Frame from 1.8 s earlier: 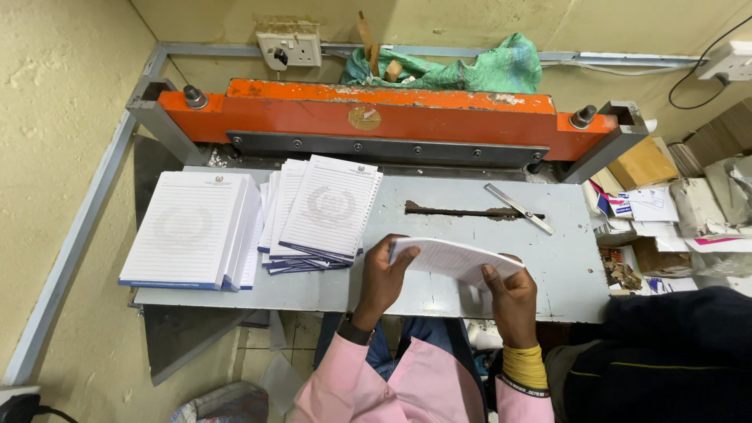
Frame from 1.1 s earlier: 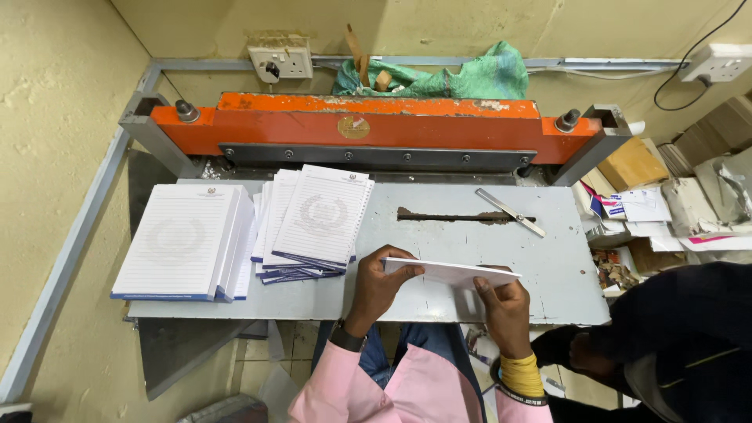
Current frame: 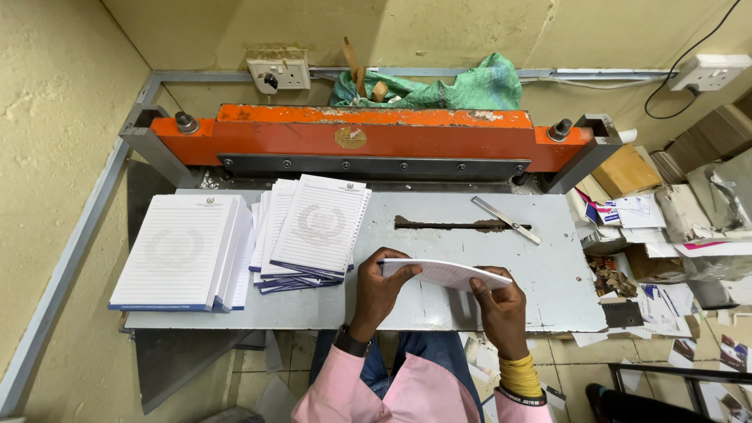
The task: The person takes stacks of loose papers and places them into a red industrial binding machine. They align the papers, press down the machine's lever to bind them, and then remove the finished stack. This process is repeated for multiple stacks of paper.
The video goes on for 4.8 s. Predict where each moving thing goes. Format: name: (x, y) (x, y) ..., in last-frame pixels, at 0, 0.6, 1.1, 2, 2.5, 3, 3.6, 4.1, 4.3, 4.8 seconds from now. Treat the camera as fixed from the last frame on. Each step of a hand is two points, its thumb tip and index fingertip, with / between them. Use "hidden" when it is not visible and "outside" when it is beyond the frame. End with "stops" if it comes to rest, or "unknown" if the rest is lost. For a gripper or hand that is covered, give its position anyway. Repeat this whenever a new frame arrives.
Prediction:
stack of lined sheets with blue edge: (444, 273) (447, 271) (446, 225) (429, 200) (430, 200) (431, 201) (430, 201) (441, 226) (434, 260) (305, 223)
left hand: (422, 273)/(410, 270) (416, 280)/(405, 281) (400, 253)/(405, 259) (393, 219)/(395, 222) (393, 220)/(395, 223) (396, 221)/(396, 224) (397, 221)/(398, 224) (406, 254)/(407, 256) (399, 260)/(396, 278) (303, 264)/(310, 242)
right hand: (475, 287)/(476, 282) (473, 295)/(472, 298) (472, 241)/(471, 238) (466, 223)/(461, 227) (467, 223)/(459, 227) (468, 224)/(460, 227) (469, 221)/(461, 226) (486, 250)/(480, 254) (487, 277)/(477, 282) (349, 206)/(352, 209)

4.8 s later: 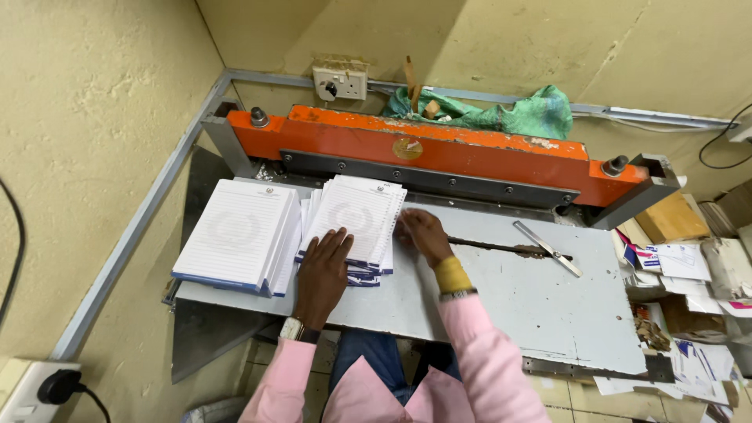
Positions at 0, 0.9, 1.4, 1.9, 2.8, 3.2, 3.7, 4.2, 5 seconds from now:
stack of lined sheets with blue edge: (353, 221) (347, 233) stops
stack of lined sheets with blue edge: (236, 230) (236, 230) (237, 219) (249, 197) (488, 293) (489, 291) (494, 292) (486, 292) (492, 271)
left hand: (344, 260)/(354, 240) (376, 301)/(358, 264) (388, 346)/(380, 327) (392, 321)/(380, 302) (443, 279)/(448, 278) (461, 286)/(454, 283) (466, 289)/(462, 283) (462, 292)/(454, 288) (450, 286)/(447, 296)
right hand: (395, 210)/(396, 214) (326, 222)/(336, 204) (229, 276)/(249, 269) (291, 205)/(283, 214) (535, 302)/(526, 302) (535, 310)/(527, 301) (529, 306)/(529, 300) (517, 315)/(523, 327) (519, 292)/(517, 293)

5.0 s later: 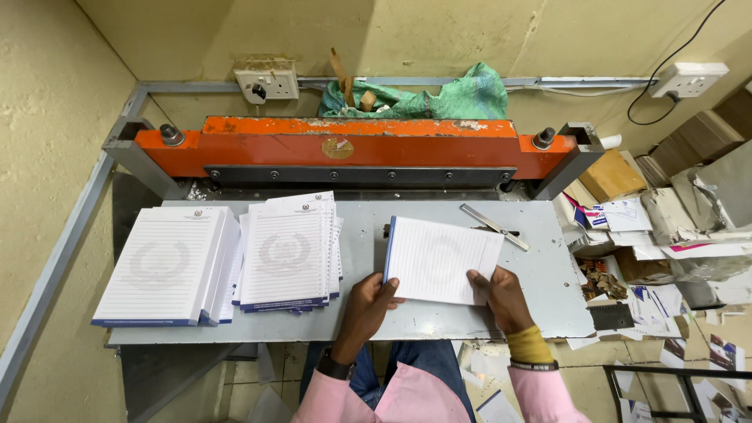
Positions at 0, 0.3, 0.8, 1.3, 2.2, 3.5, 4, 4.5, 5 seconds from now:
stack of lined sheets with blue edge: (442, 261) (422, 224) (417, 211) (419, 211) (420, 212) (308, 241) stops
stack of lined sheets with blue edge: (161, 263) (161, 263) (161, 263) (161, 263) (161, 263) (168, 254) (156, 253) (403, 263) (224, 207)
left hand: (398, 285)/(399, 294) (384, 252)/(387, 253) (380, 231)/(381, 234) (383, 229)/(383, 232) (384, 233)/(386, 237) (312, 291)/(319, 268) (308, 297)/(315, 273) (364, 300)/(374, 278) (197, 278)/(195, 263)
right hand: (470, 277)/(469, 278) (450, 231)/(450, 232) (455, 235)/(449, 241) (455, 234)/(447, 238) (455, 231)/(449, 237) (167, 327)/(168, 304) (186, 259)/(183, 259) (401, 311)/(388, 302) (220, 315)/(221, 306)

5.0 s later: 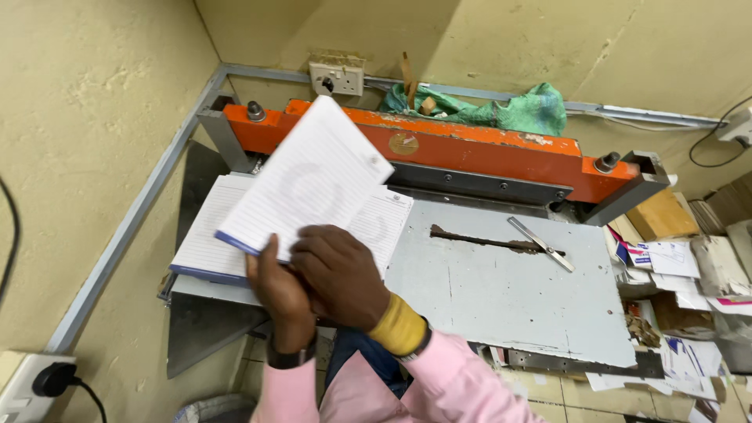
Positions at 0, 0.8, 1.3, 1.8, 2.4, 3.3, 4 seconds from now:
stack of lined sheets with blue edge: (305, 182) (251, 223) stops
stack of lined sheets with blue edge: (209, 235) (212, 227) (503, 166) (483, 286) (489, 283) (490, 257) (469, 218)
left hand: (272, 243)/(269, 230) (217, 273)/(196, 266) (397, 299)/(410, 295) (443, 282)/(442, 282) (457, 288)/(449, 280) (439, 278)/(440, 283) (431, 234)/(429, 238)
right hand: (295, 277)/(294, 269) (238, 222)/(244, 236) (505, 232)/(495, 233) (520, 294)/(525, 278) (522, 306)/(525, 294) (518, 280)/(514, 286) (505, 249)/(497, 254)

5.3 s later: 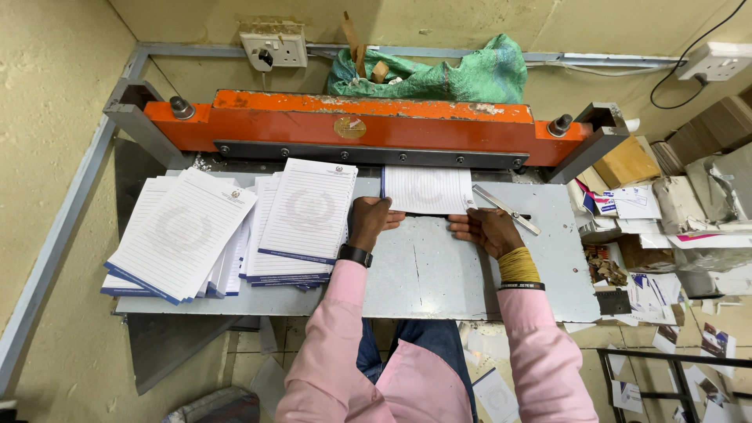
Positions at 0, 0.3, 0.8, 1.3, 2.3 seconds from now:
stack of lined sheets with blue edge: (428, 190) (429, 191) (433, 237) (377, 239) (307, 224)
left hand: (391, 205)/(391, 210) (391, 207)/(392, 212) (390, 246)/(396, 256) (324, 251)/(302, 285) (272, 272)/(299, 243)
right hand: (465, 212)/(457, 217) (464, 212)/(456, 218) (488, 264)/(475, 263) (446, 272)/(432, 271) (155, 319)/(162, 261)

